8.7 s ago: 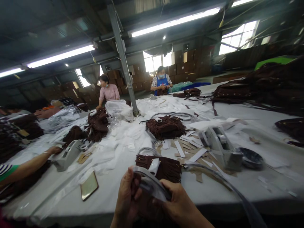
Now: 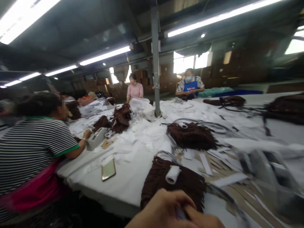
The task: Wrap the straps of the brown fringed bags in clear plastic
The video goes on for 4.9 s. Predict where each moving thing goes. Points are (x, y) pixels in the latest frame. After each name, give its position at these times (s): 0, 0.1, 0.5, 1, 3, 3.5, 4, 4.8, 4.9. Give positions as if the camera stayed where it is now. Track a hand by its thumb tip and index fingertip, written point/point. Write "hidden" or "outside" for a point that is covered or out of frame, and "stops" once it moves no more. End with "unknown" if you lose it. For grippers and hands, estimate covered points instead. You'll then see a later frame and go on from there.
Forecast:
plastic-wrapped long bag strap: (181, 213) (184, 213) (173, 192) (178, 187) hidden hidden (176, 169) (182, 170) (180, 171)
left hand: (197, 225)/(191, 208) (184, 194)/(178, 191) (191, 206)/(186, 185) (194, 193)/(189, 180) unknown

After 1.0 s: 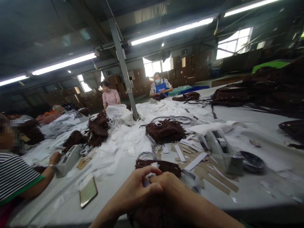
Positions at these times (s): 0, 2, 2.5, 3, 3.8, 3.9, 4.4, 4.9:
plastic-wrapped long bag strap: (148, 182) hidden hidden (149, 165) (156, 164) (154, 166) (150, 158) (148, 156)

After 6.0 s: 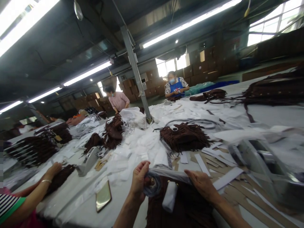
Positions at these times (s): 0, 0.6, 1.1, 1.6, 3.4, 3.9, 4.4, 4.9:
plastic-wrapped long bag strap: (157, 179) (162, 180) (163, 174) (174, 186) (173, 186) (167, 188) (173, 186) (167, 192)
cardboard strip: hidden hidden hidden hidden hidden (180, 198) (166, 187) (170, 190)
left hand: (148, 162)/(148, 163) (159, 163)/(157, 160) (166, 175)/(167, 181) (172, 176)/(169, 186) (166, 181)/(167, 193) (159, 176)/(163, 186) (164, 182)/(163, 179) (163, 182)/(166, 192)
right hand: (186, 170)/(193, 183) (157, 179)/(160, 175) unknown

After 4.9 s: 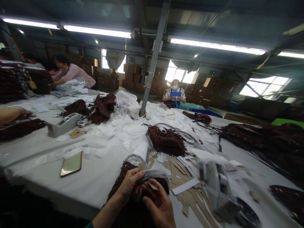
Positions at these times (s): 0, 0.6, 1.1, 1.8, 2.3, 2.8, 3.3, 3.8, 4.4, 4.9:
plastic-wrapped long bag strap: (145, 179) (146, 185) (145, 182) (145, 183) (150, 185) (145, 180) (145, 184) (155, 185) (155, 186) (159, 181)
cardboard strip: (148, 179) (147, 178) (146, 177) (147, 177) (149, 185) (147, 179) (146, 180) (150, 187) (149, 187) (153, 182)
piece of clear tape: hidden hidden hidden hidden hidden hidden hidden hidden (240, 213) (211, 205)
left hand: (145, 171)/(143, 178) (149, 180)/(149, 186) (146, 176)/(147, 182) (144, 171)/(144, 182) (151, 185)/(152, 186) (148, 182)/(147, 186) (147, 179)/(145, 181) (151, 187)/(148, 190) (151, 186)/(149, 188) (153, 182)/(149, 184)
right hand: (146, 195)/(149, 181) (150, 178)/(149, 175) (148, 185)/(145, 177) (147, 186)/(144, 182) (153, 182)/(152, 168) (153, 179)/(148, 181) (153, 183)/(145, 178) (245, 199)/(239, 199) (241, 210)/(237, 212) unknown

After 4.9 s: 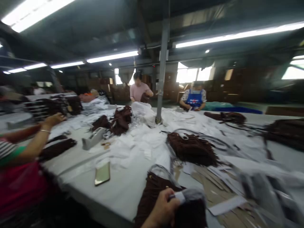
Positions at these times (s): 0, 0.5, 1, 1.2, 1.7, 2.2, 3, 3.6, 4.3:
plastic-wrapped long bag strap: (186, 196) (182, 194) (183, 203) (182, 204) (181, 204) (183, 205) (204, 220) (200, 227) outside
brown fringed bag: (169, 204) (169, 204) (169, 204) (169, 204) (169, 204) (169, 204) (169, 204) (166, 219) outside
cardboard strip: (180, 197) (176, 196) (179, 204) (177, 206) (180, 207) (178, 208) outside hidden hidden
piece of clear tape: outside (220, 217) (182, 205) (181, 208) (182, 209) hidden hidden hidden hidden
left hand: (179, 197)/(175, 199) (180, 202)/(176, 202) (183, 212)/(183, 212) (182, 222)/(184, 212) (181, 215)/(183, 206) (174, 201)/(176, 209) outside (165, 166)/(162, 170) (171, 173)/(175, 172)

